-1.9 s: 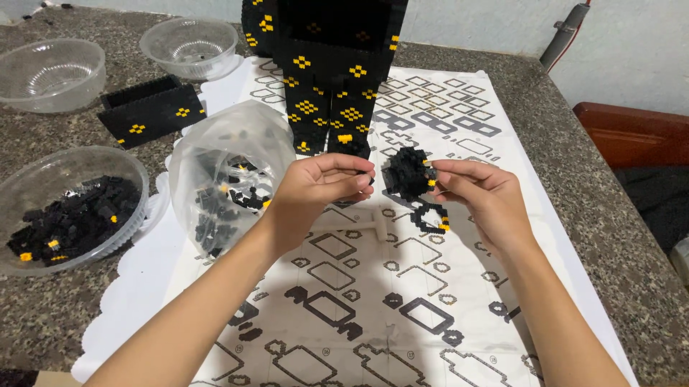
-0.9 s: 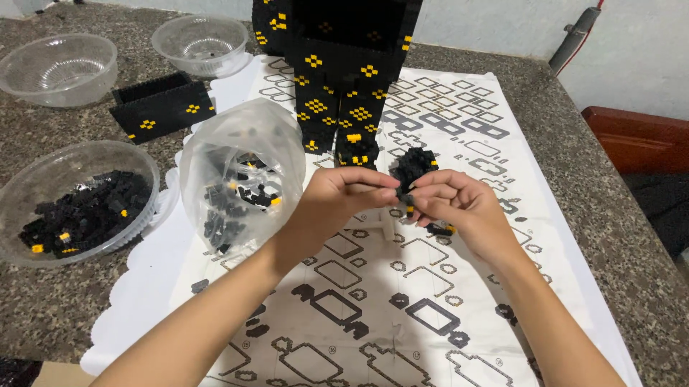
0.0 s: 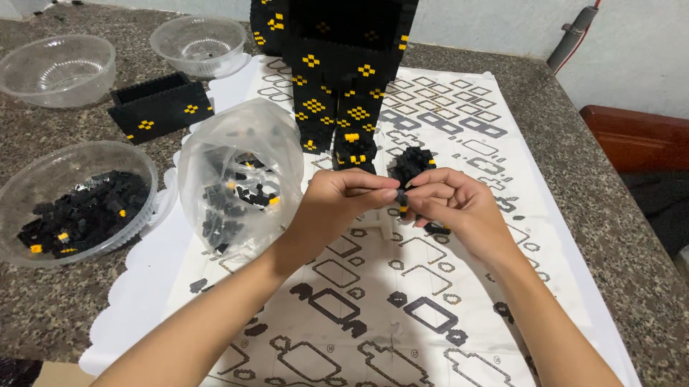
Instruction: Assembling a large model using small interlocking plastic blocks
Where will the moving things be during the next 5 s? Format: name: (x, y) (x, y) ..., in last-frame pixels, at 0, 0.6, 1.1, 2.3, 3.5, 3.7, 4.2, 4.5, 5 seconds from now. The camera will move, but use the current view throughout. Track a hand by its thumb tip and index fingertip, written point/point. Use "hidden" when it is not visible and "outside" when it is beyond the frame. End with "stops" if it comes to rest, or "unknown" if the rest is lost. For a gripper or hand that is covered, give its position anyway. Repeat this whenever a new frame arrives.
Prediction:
small black and yellow block assembly: (404, 201) (404, 201) (404, 202) (405, 204) (408, 211) (411, 211) (407, 213) (408, 214) (408, 219)
tiny dark block: (399, 192) (400, 193) (400, 194) (401, 196) (405, 198) (407, 197) (400, 206) (401, 208) hidden
left hand: (395, 195)/(395, 183) (395, 196)/(395, 183) (394, 196)/(394, 182) (397, 195)/(395, 184) (402, 214)/(403, 195) (400, 217)/(403, 197) (400, 219)/(402, 201) (400, 220)/(402, 205) (374, 233)/(369, 227)
right hand: (415, 208)/(411, 185) (414, 206)/(413, 183) (414, 206)/(413, 185) (416, 207)/(413, 185) (413, 211)/(409, 188) (414, 211)/(410, 188) (411, 216)/(409, 190) (412, 218)/(408, 195) (416, 218)/(410, 210)

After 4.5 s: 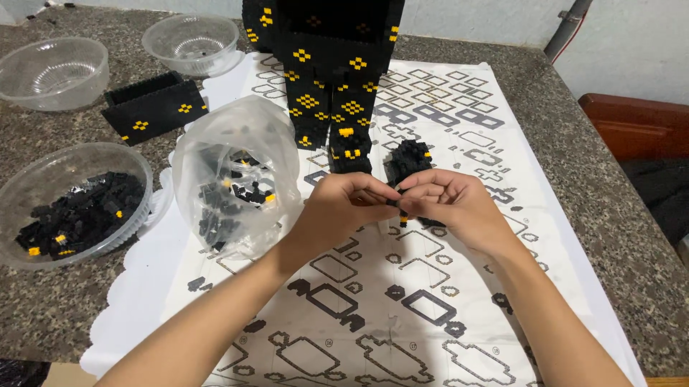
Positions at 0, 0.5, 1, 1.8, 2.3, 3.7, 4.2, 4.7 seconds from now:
small black and yellow block assembly: (403, 207) (403, 213) (401, 233) (410, 230) stops
small white plastic hammer: hidden (375, 223) (381, 206) (399, 215) (416, 207) (410, 217) (405, 218) (414, 218)
left hand: (395, 214)/(396, 198) (370, 227)/(365, 221) (371, 208)/(377, 215) (386, 215)/(392, 223) (405, 212)/(410, 216) (405, 224)/(408, 232) (400, 225)/(398, 228) (406, 220)/(407, 219)
right hand: (406, 211)/(403, 188) (411, 211)/(405, 203) (399, 245)/(392, 204) (410, 250)/(395, 205) (417, 246)/(401, 211) (410, 253)/(391, 204) (409, 254)/(393, 203) (415, 252)/(397, 205)

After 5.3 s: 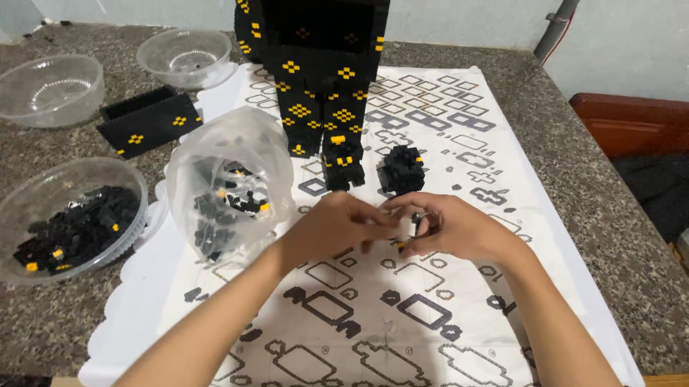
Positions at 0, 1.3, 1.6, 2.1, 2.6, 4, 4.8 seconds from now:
small black and yellow block assembly: (407, 235) (407, 238) (412, 233) (410, 238) (409, 237) (434, 182) (437, 179)
small white plastic hammer: (402, 226) (410, 226) (403, 230) (407, 226) (407, 227) (340, 229) (340, 229)
left hand: (393, 237)/(396, 233) (402, 230)/(407, 225) (396, 238)/(403, 232) (401, 229)/(404, 230) (398, 236)/(404, 229) (350, 178)/(352, 179) (211, 192)/(235, 194)
right hand: (405, 257)/(387, 215) (406, 256)/(387, 208) (406, 257)/(385, 210) (407, 261)/(390, 213) (408, 257)/(386, 207) (436, 193)/(430, 176) (440, 179)/(434, 171)

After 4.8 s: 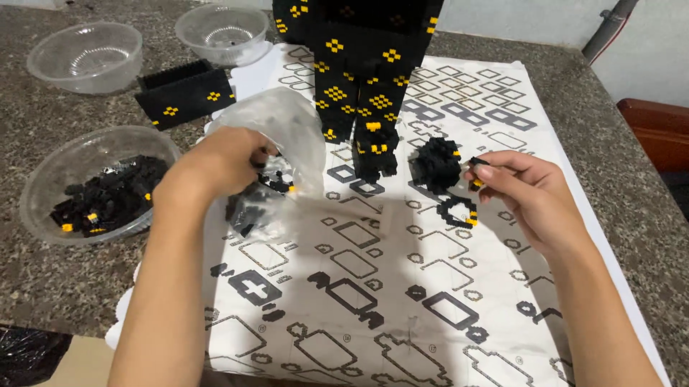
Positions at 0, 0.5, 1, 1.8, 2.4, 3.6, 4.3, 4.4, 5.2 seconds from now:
small black and yellow block assembly: (476, 173) (472, 176) (473, 175) (470, 177) (470, 178) (468, 178) stops
clear plastic bag of blocks: (269, 161) (267, 161) (267, 160) (263, 162) (261, 161) (250, 147) (258, 146) (258, 146) (261, 157)
left hand: (241, 168)/(263, 172) (260, 190)/(284, 188) (257, 173)/(278, 172) (237, 187)/(255, 181) (227, 172)/(243, 165) (217, 159)/(228, 140) (266, 143)/(273, 138) (272, 143)/(276, 137) (251, 155)/(264, 144)
right hand: (479, 173)/(472, 165) (476, 175)/(469, 167) (476, 174)/(468, 168) (474, 176)/(465, 170) (474, 176)/(463, 170) (471, 177)/(462, 170) (469, 178)/(460, 173) stops

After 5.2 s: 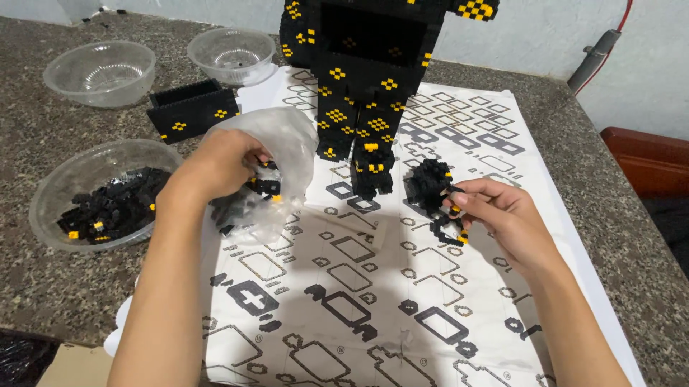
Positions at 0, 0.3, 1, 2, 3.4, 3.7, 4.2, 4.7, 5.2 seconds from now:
small black and yellow block assembly: (454, 199) (455, 199) (455, 200) (454, 199) (443, 217) (443, 217) (440, 215) (444, 210) (446, 208)
left hand: (254, 170)/(267, 160) (259, 199)/(273, 178) (270, 163)/(272, 160) (251, 169)/(257, 170) (430, 209)/(433, 200) (432, 211)/(437, 203) (430, 203)/(435, 194) (437, 203)/(439, 191) (437, 202)/(437, 189)
right hand: (456, 199)/(448, 193) (455, 198)/(447, 192) (456, 198)/(447, 193) (457, 199)/(448, 191) (456, 217)/(446, 205) (456, 221)/(443, 206) (453, 220)/(444, 206) (458, 215)/(452, 198) (463, 220)/(455, 193)

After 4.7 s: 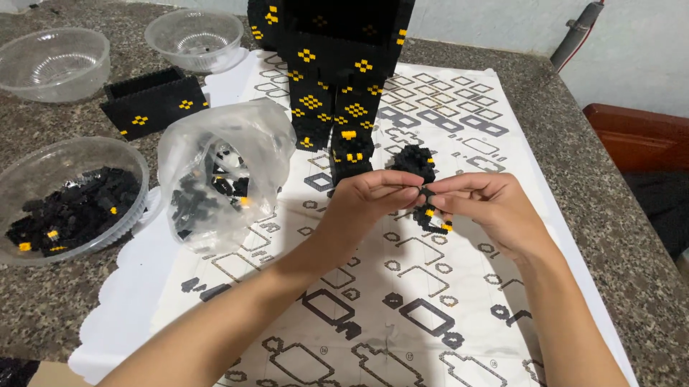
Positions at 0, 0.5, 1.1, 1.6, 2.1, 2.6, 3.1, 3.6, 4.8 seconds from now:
small black and yellow block assembly: (426, 200) (428, 197) (429, 199) (430, 202) (431, 202) (432, 199) (430, 203) (429, 200) (443, 190)
left hand: (418, 193)/(420, 180) (418, 192)/(418, 178) (417, 192)/(418, 181) (420, 194)/(421, 183) (419, 197)/(421, 185) (409, 191)/(412, 181) (415, 199)/(415, 188) (412, 194)/(417, 188) (401, 216)/(406, 219)
right hand: (441, 203)/(434, 186) (446, 209)/(438, 180) (443, 208)/(433, 175) (443, 210)/(434, 179) (444, 205)/(434, 184) (443, 203)/(437, 182) (440, 205)/(435, 182) (445, 188)/(431, 189) (449, 206)/(438, 201)

